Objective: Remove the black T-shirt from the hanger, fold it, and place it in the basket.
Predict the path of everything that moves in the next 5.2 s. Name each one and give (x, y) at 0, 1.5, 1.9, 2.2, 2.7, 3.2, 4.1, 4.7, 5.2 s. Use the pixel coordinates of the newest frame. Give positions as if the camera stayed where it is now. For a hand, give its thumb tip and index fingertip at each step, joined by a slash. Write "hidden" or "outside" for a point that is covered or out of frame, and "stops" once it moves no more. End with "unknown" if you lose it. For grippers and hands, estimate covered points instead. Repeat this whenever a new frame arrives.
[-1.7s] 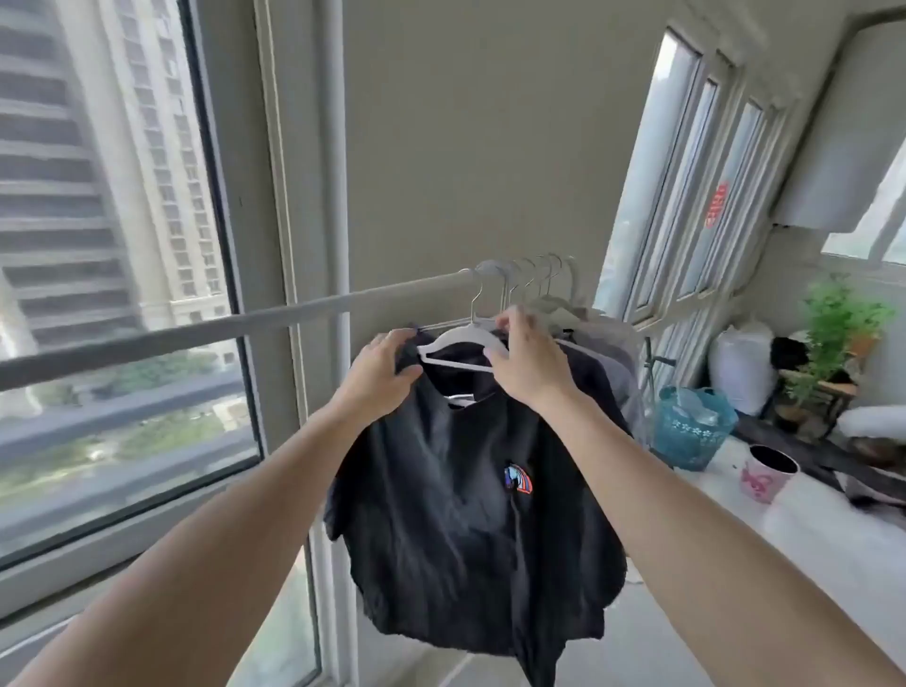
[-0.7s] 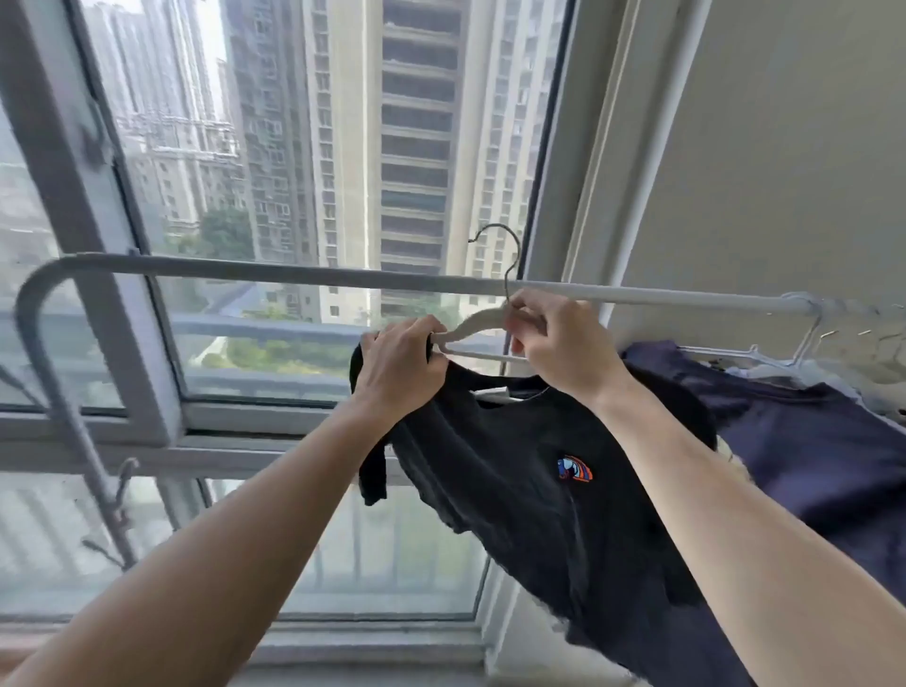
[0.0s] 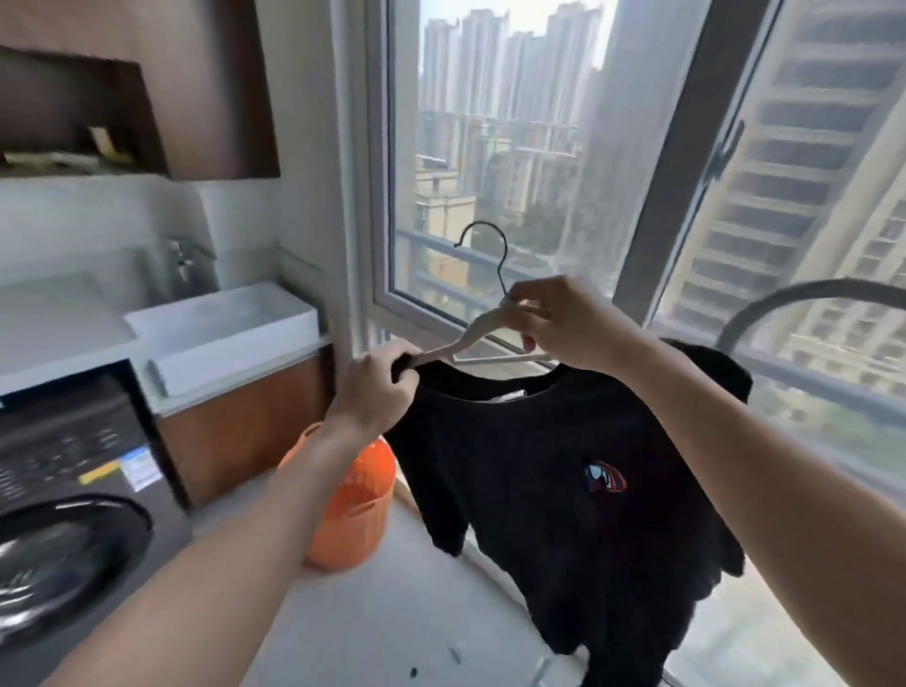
black T-shirt: (573, 496) (0, 277) (65, 293) (84, 296) (90, 289) (58, 298) outside outside outside
white clothes hanger: (495, 333) (35, 131) (149, 131) (216, 260) (218, 323) stops
left hand: (406, 374)/(426, 361) outside (26, 225)/(40, 229) (57, 226)/(69, 231) (65, 230)/(63, 243) outside outside outside outside
right hand: (500, 309)/(502, 322) (70, 130)/(57, 136) (172, 134)/(165, 137) (215, 243)/(209, 247) (143, 260)/(149, 261) (79, 265)/(73, 267) (14, 197)/(16, 206) outside (47, 280)/(61, 273)

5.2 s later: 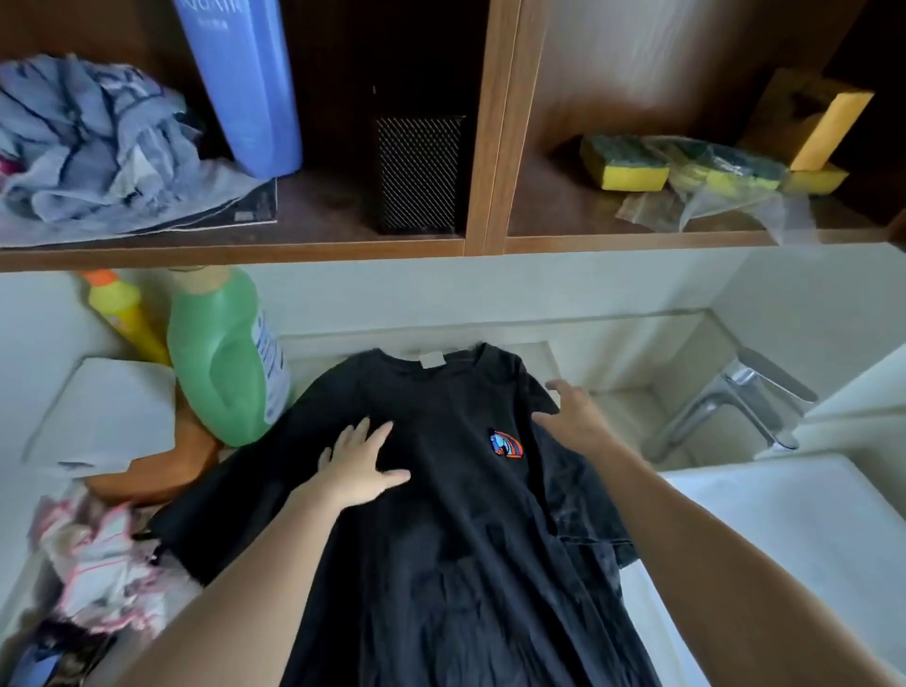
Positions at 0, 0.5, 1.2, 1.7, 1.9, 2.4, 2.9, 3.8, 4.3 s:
black T-shirt: (446, 545) (443, 548) (461, 557) (446, 545) (449, 551) (435, 547) (437, 585) (418, 650) outside
left hand: (406, 470)/(388, 418) (412, 473)/(386, 418) (483, 518)/(466, 445) (448, 459)/(453, 441) (407, 440)/(416, 438) (374, 435)/(395, 416) (440, 495)/(448, 502) (505, 601)/(494, 574) (531, 607)/(524, 605)
right hand: (534, 417)/(547, 390) (564, 440)/(584, 446) (613, 410)/(603, 413) (478, 393)/(472, 398) (510, 418)/(515, 395) (501, 444)/(505, 404) (527, 482)/(535, 465) outside outside

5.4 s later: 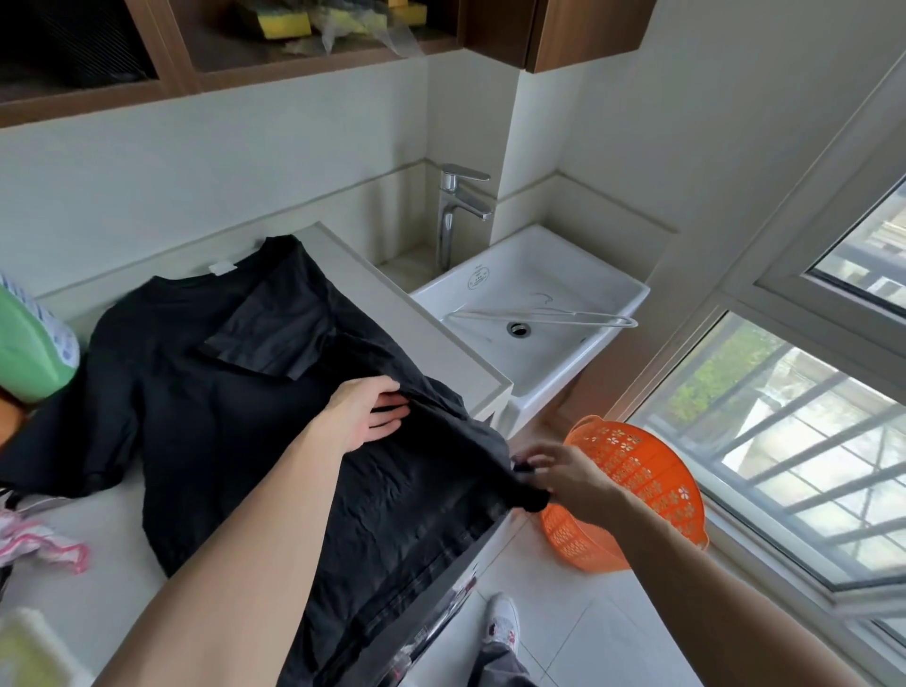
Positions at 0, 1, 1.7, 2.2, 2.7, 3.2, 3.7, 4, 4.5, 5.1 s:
black T-shirt: (304, 439) (324, 431) (294, 407) (269, 405) (286, 398) (293, 386) (282, 395) (276, 374) (290, 388) (297, 408)
left hand: (398, 387)/(400, 389) (261, 345)/(250, 367) (242, 339)/(233, 348) (196, 337)/(188, 332) (253, 339)/(195, 314) (238, 328)/(184, 311) (140, 297)/(107, 300) (114, 279)/(98, 273) (294, 324)/(298, 323) (390, 361)/(392, 369)
right hand: (518, 483)/(515, 469) (388, 382)/(393, 375) (328, 339)/(324, 319) (311, 333)/(313, 310) (337, 311)/(335, 288) (290, 272)/(292, 258) (267, 245)/(276, 228) (273, 218)/(266, 206) (327, 293)/(312, 292) (423, 381)/(426, 358)

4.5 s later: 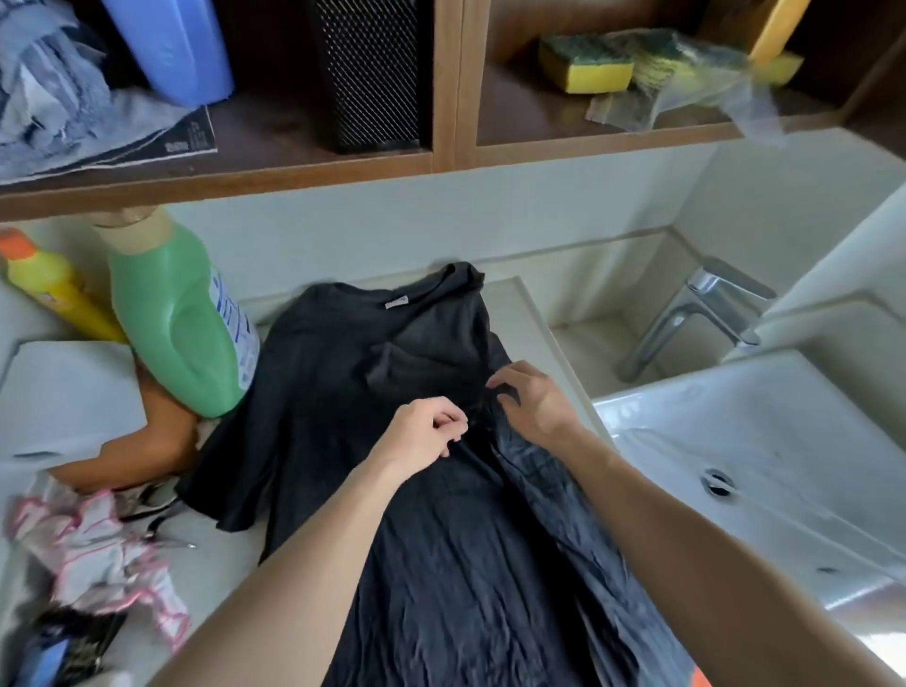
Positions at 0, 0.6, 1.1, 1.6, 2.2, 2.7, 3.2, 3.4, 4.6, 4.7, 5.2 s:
black T-shirt: (432, 503) (432, 542) (420, 563) (397, 505) (392, 479) (439, 483) (447, 470) (445, 468) (452, 519) (453, 513) (473, 551)
left hand: (462, 425)/(467, 427) (562, 531)/(558, 535) (392, 514)/(395, 496) (237, 473)/(166, 480) (185, 429)/(189, 438) (363, 392)/(368, 380) (382, 425)/(375, 403) (372, 408)/(365, 389) (374, 569)/(368, 565) (382, 585)/(367, 585) outside
right hand: (509, 396)/(493, 386) (600, 588)/(610, 544) (501, 550)/(501, 505) (377, 436)/(368, 410) (335, 410)/(334, 372) (429, 351)/(411, 386) (477, 352)/(482, 327) (456, 333)/(445, 313) (406, 551)/(399, 551) (411, 553)/(392, 537) outside/(374, 642)

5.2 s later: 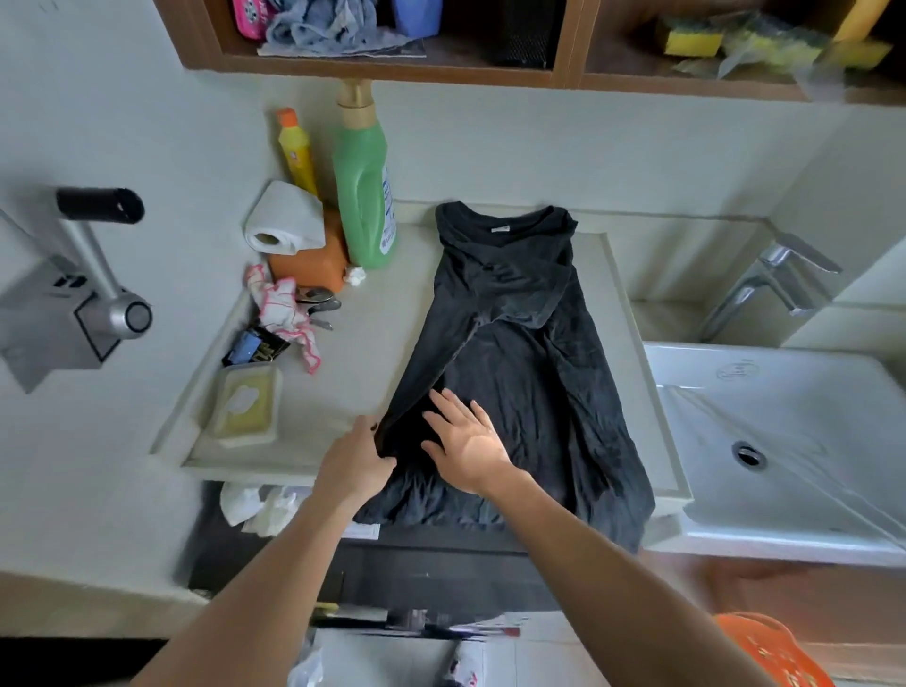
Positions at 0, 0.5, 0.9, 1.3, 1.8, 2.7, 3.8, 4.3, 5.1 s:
black T-shirt: (510, 368) (514, 387) (521, 387) (509, 383) (518, 397) (511, 373) (513, 379) (504, 375) (507, 346)
left hand: (391, 456)/(375, 428) (409, 466)/(407, 436) (421, 482)/(424, 420) (423, 517)/(421, 515) (449, 517)/(436, 508) (448, 410)/(449, 411) (490, 433)/(493, 437) (469, 381)/(464, 381) (488, 276)/(502, 258)
right hand: (428, 438)/(427, 408) (427, 437)/(435, 405) (442, 397)/(441, 375) (477, 422)/(486, 437) (467, 479)/(493, 496) (490, 304)/(479, 306) (569, 446)/(560, 443) (523, 322)/(521, 314) (558, 274)/(568, 262)

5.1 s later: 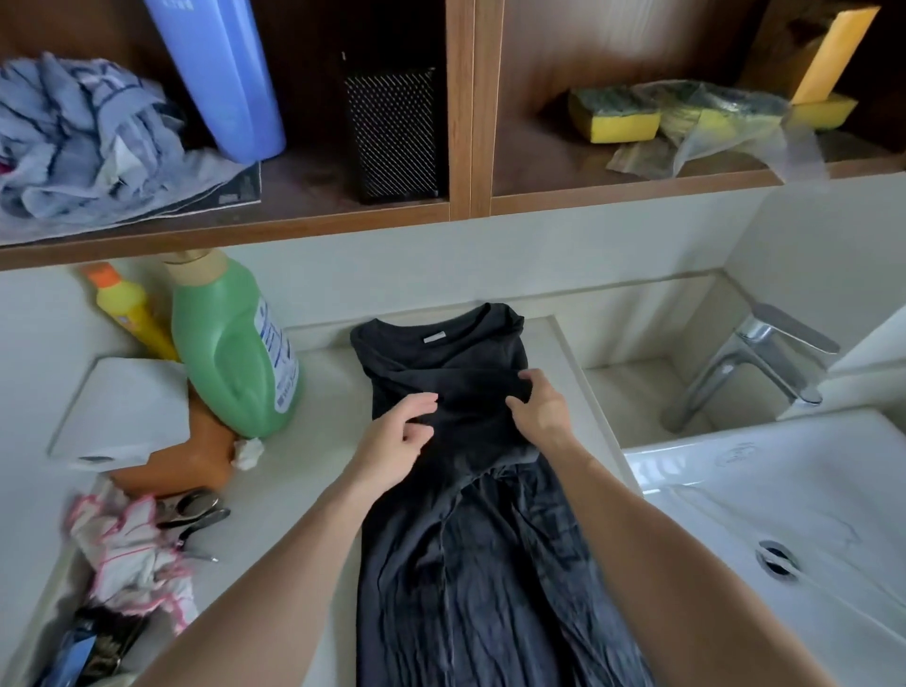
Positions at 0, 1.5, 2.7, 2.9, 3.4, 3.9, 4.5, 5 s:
black T-shirt: (467, 517) (469, 525) (483, 556) (481, 555) (482, 507) (500, 554) (488, 550) (503, 563)
left hand: (425, 430)/(438, 401) (324, 388)/(342, 372) (405, 464)/(367, 408) (383, 449)/(360, 404) (346, 379)/(341, 369) (370, 463)/(343, 453) (431, 441)/(415, 398) (394, 475)/(388, 440)
right hand: (512, 396)/(520, 374) (538, 319)/(534, 342) (486, 412)/(501, 376) (518, 420)/(517, 386) (538, 333)/(532, 317) (539, 416)/(554, 411) (452, 420)/(449, 392) (514, 427)/(528, 403)

